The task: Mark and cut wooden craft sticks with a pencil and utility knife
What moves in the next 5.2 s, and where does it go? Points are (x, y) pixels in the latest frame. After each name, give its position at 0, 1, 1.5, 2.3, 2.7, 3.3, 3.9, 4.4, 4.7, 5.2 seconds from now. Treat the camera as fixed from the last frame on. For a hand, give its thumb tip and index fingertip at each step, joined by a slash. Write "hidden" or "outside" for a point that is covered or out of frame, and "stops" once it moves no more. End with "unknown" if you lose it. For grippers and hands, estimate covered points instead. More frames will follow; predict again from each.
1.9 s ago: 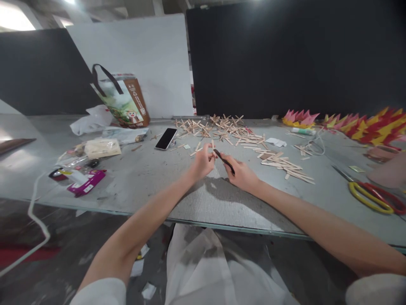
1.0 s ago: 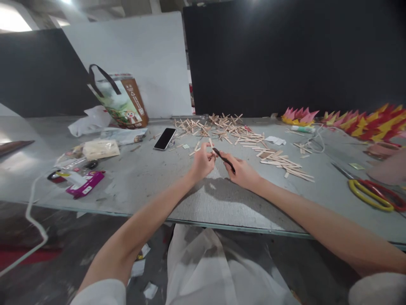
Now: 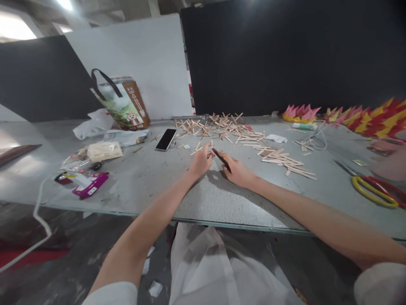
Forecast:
wooden craft stick: (211, 149) hidden hidden hidden (185, 143) stops
left hand: (212, 154)/(214, 146) (210, 153)/(215, 142) (210, 152)/(215, 142) (210, 152)/(213, 142) (189, 146)/(183, 136) (192, 148)/(186, 138) (192, 146)/(191, 143) stops

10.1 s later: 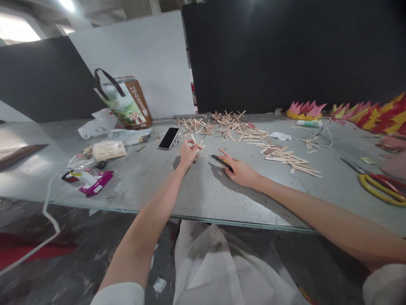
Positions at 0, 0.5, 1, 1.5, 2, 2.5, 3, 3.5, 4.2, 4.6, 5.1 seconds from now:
wooden craft stick: (194, 141) (194, 142) (195, 142) (197, 143) (204, 149) (206, 152) (207, 155) (208, 156) (210, 158) stops
left hand: (197, 145)/(194, 142) (197, 144)/(194, 143) (197, 144)/(194, 144) (201, 144)/(196, 133) (208, 151)/(204, 140) (210, 156)/(206, 148) (211, 157)/(207, 153) (201, 152)/(204, 150) (209, 156)/(207, 155) (213, 159)/(210, 158) (213, 160)/(209, 158)

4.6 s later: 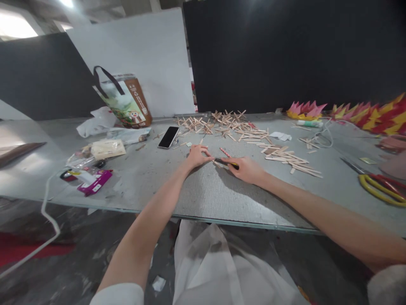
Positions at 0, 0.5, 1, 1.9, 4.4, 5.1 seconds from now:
black and yellow utility knife: (227, 163) (227, 164) (227, 164) (226, 164) (221, 156) (222, 155)

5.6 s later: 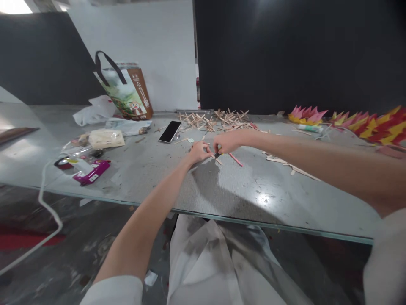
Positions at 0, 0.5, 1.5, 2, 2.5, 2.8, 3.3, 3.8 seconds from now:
black and yellow utility knife: (218, 150) (218, 150) (234, 153) (234, 156) (234, 157) (233, 157) (234, 154) (235, 153)
wooden craft stick: (215, 159) (217, 155) (220, 144) (222, 146) (222, 147) (222, 147) stops
right hand: (224, 153)/(218, 157) (224, 153)/(218, 156) (235, 156)/(228, 147) (233, 158)/(226, 152) (234, 160)/(227, 153) (235, 161)/(227, 154) (233, 157)/(228, 150) (234, 155)/(229, 148)

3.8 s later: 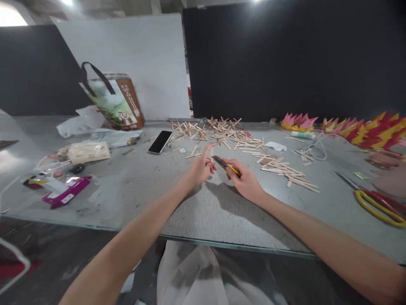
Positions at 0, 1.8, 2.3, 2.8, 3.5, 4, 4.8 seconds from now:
wooden craft stick: (211, 157) (210, 157) (209, 156) (217, 171) stops
left hand: (214, 163)/(215, 144) (213, 164)/(210, 147) (213, 165)/(209, 147) (223, 177)/(219, 168) (226, 177)/(219, 170) stops

